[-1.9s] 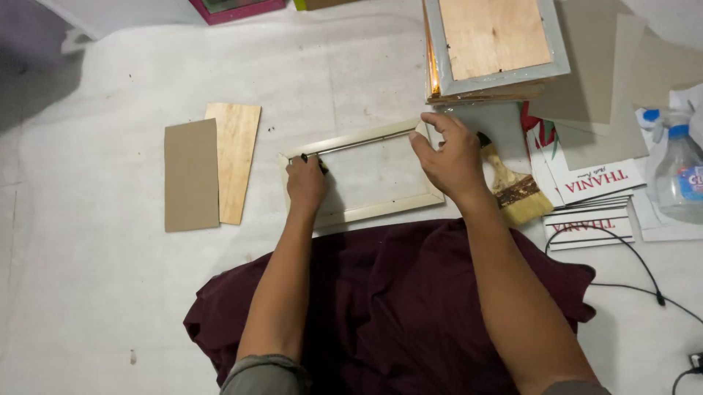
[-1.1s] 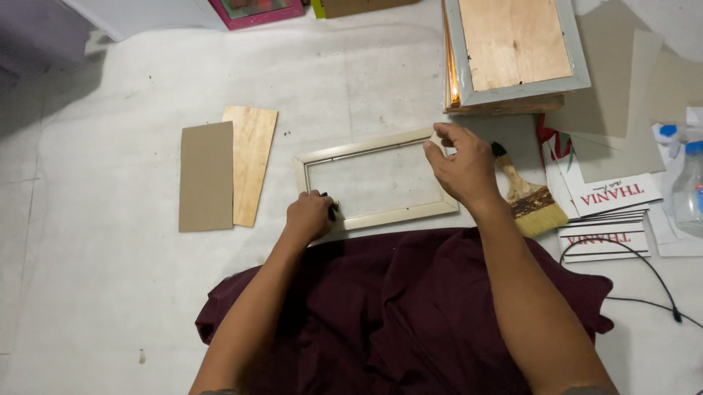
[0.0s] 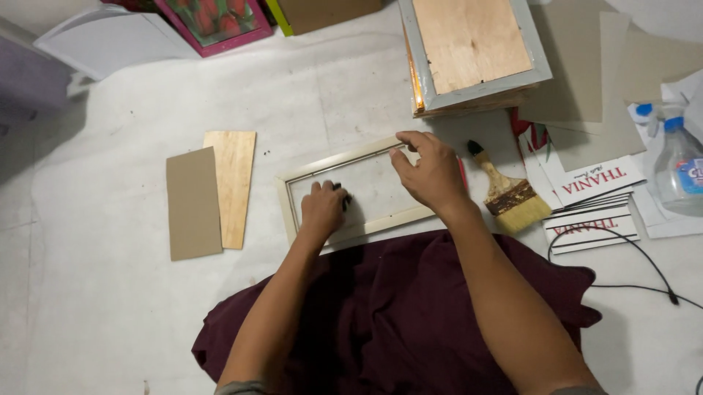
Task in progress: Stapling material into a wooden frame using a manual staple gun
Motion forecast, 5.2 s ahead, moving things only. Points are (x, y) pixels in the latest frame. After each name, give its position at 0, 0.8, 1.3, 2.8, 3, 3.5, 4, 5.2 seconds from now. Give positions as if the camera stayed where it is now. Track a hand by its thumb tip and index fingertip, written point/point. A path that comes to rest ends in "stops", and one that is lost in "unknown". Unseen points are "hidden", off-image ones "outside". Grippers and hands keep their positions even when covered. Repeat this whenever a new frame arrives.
yellow and black cleaning cloth: (342, 196) (358, 213) (356, 170) (366, 159) (370, 163) (384, 206) (388, 149) (331, 197)
left hand: (336, 206)/(342, 198) (354, 220)/(358, 213) (353, 179)/(356, 171) (366, 167)/(365, 162) (364, 168)/(366, 164) (377, 213)/(383, 201) (384, 158)/(383, 154) (327, 203)/(327, 201)
right hand: (394, 153)/(398, 138) (393, 166)/(391, 156) (387, 171)/(384, 161) (385, 159)/(375, 158) (395, 148)/(393, 113) (449, 122)/(499, 71) (447, 116)/(483, 87) (423, 125)/(431, 113)

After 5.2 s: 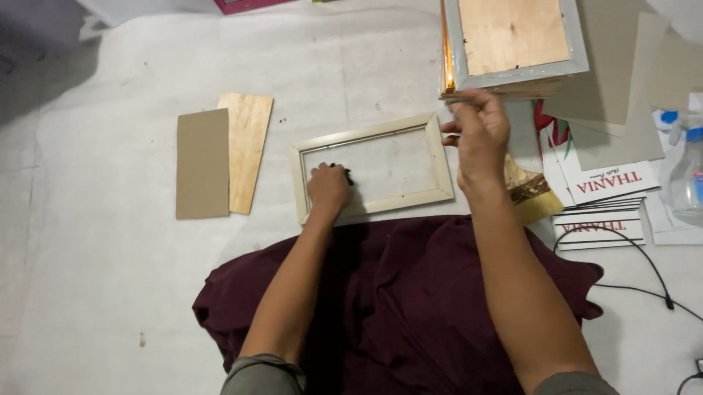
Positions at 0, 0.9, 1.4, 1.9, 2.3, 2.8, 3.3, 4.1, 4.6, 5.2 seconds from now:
yellow and black cleaning cloth: (344, 174) (348, 159) (327, 162) (404, 136) (359, 154) (326, 196) (334, 182) (418, 146) (358, 173) (371, 175)
left hand: (340, 180)/(339, 178) (347, 168)/(345, 158) (325, 171)/(323, 165) (413, 148)/(406, 144) (360, 162)/(357, 154) (320, 201)/(327, 193) (329, 188)/(334, 180) (415, 157)/(415, 146) (357, 180)/(358, 175) (371, 181)/(365, 178)
right hand: (456, 103)/(464, 92) (441, 125)/(448, 123) (419, 119)/(425, 108) (411, 121)/(426, 93) (421, 125)/(434, 102) (430, 118)/(441, 103) (426, 119)/(449, 87) (442, 112)/(450, 98) (448, 112)/(452, 103) (459, 107)/(459, 99)

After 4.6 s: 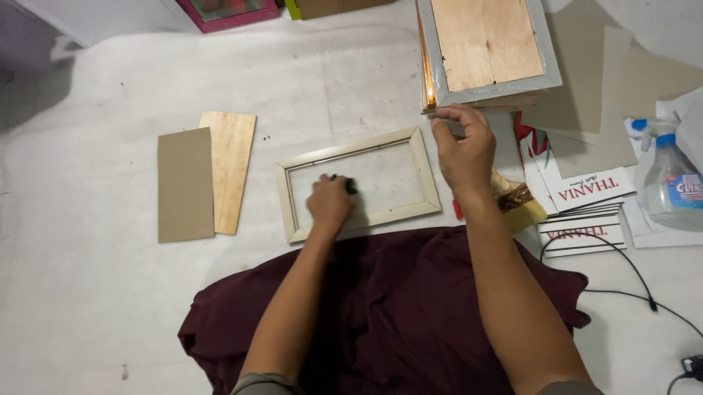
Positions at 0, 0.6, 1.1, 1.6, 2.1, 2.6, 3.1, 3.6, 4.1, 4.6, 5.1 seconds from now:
yellow and black cleaning cloth: (347, 184) (359, 185) (379, 180) (326, 181) (406, 154) (308, 173) (307, 206) (377, 187) (360, 173) (335, 171) (397, 157)
left hand: (346, 191)/(346, 186) (360, 192)/(353, 188) (377, 187)/(373, 182) (322, 185)/(318, 184) (402, 159)/(401, 157) (309, 180)/(308, 176) (308, 217)/(304, 201) (376, 188)/(375, 187) (355, 177)/(357, 175) (339, 180)/(331, 175) (397, 167)/(391, 159)
right hand: (434, 124)/(438, 116) (445, 120)/(445, 112) (432, 130)/(433, 122) (424, 131)/(423, 124) (429, 123)/(428, 116) (436, 122)/(434, 115) (480, 103)/(561, 80) (465, 107)/(487, 84) (457, 107)/(460, 94) (494, 102)/(532, 103) (459, 104)/(497, 83)

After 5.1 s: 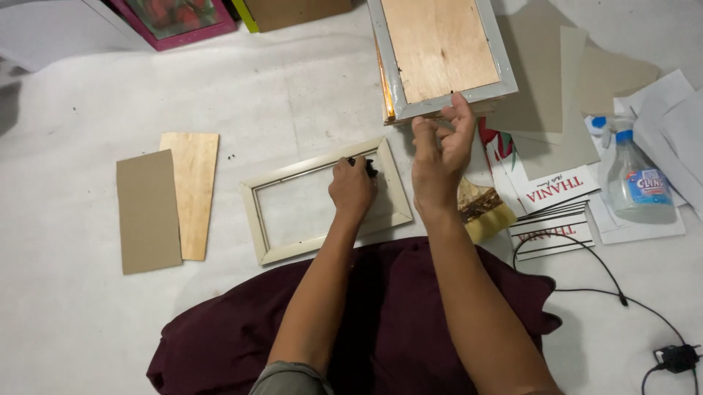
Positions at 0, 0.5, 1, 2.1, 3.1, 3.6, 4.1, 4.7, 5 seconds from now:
yellow and black cleaning cloth: (368, 168) (297, 205) (295, 214) (371, 165) (379, 176) (377, 191) (358, 168) (341, 202) (330, 170)
left hand: (369, 178)/(362, 169) (300, 216)/(293, 204) (301, 224)/(289, 216) (368, 174)/(363, 164) (373, 182)/(374, 173) (370, 199)/(377, 191) (353, 176)/(356, 166) (333, 206)/(340, 197) (327, 174)/(327, 168)
right hand: (416, 119)/(454, 96) (442, 116)/(517, 102) (441, 125)/(494, 117) (434, 116)/(474, 96) (433, 117)/(465, 100) (434, 120)/(460, 105) (407, 118)/(419, 105) (385, 146)/(410, 76) (374, 141)/(385, 101)

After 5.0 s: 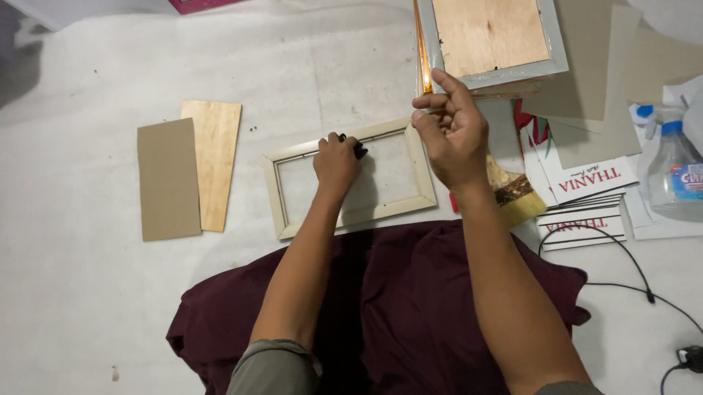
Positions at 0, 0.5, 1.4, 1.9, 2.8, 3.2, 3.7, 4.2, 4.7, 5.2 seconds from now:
yellow and black cleaning cloth: (356, 148) (343, 194) (320, 161) (312, 203) (309, 171) (314, 209) (305, 175) (307, 173) (314, 213) (308, 180)
left hand: (353, 152)/(353, 146) (336, 205)/(344, 192) (315, 167)/(317, 160) (305, 211)/(311, 201) (301, 174)/(300, 174) (305, 211)/(307, 208) (298, 177)/(299, 176) (298, 173)/(299, 174) (306, 214)/(309, 209) (303, 182)/(301, 181)
right hand: (418, 117)/(433, 73) (411, 119)/(416, 92) (410, 120)/(408, 108) (406, 132)/(404, 122) (397, 131)/(395, 123) (406, 138)/(406, 115) (422, 123)/(500, 71) (415, 123)/(459, 65) (418, 133)/(438, 90) (414, 130)/(422, 100)

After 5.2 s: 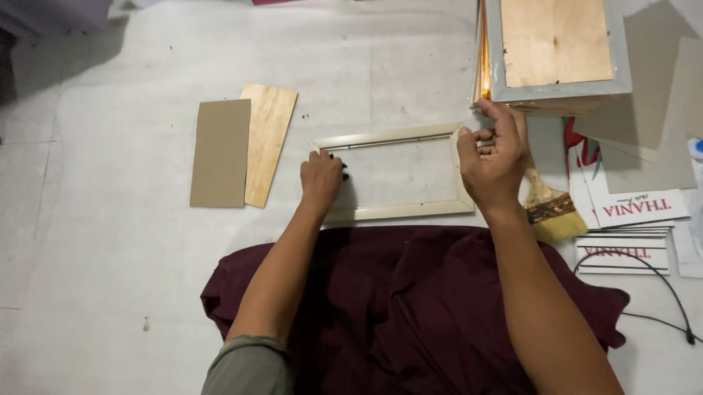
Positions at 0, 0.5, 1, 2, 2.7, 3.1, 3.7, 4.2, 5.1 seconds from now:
yellow and black cleaning cloth: (341, 169) (356, 176) (387, 172) (412, 176) (414, 179) (422, 170) (417, 170) (423, 175) (336, 158)
left hand: (335, 170)/(334, 169) (374, 174)/(354, 155) (381, 150)/(385, 147) (398, 173)/(394, 155) (318, 186)/(284, 155) (327, 186)/(287, 158) (333, 170)/(311, 139) (348, 210)/(312, 169) (354, 211)/(317, 167)
right hand: (468, 127)/(482, 100) (443, 138)/(445, 126) (397, 171)/(410, 157) (410, 174)/(424, 155) (396, 188)/(415, 173) (402, 183)/(423, 161) (400, 183)/(423, 162) (408, 181)/(435, 168) (339, 173)/(340, 146)

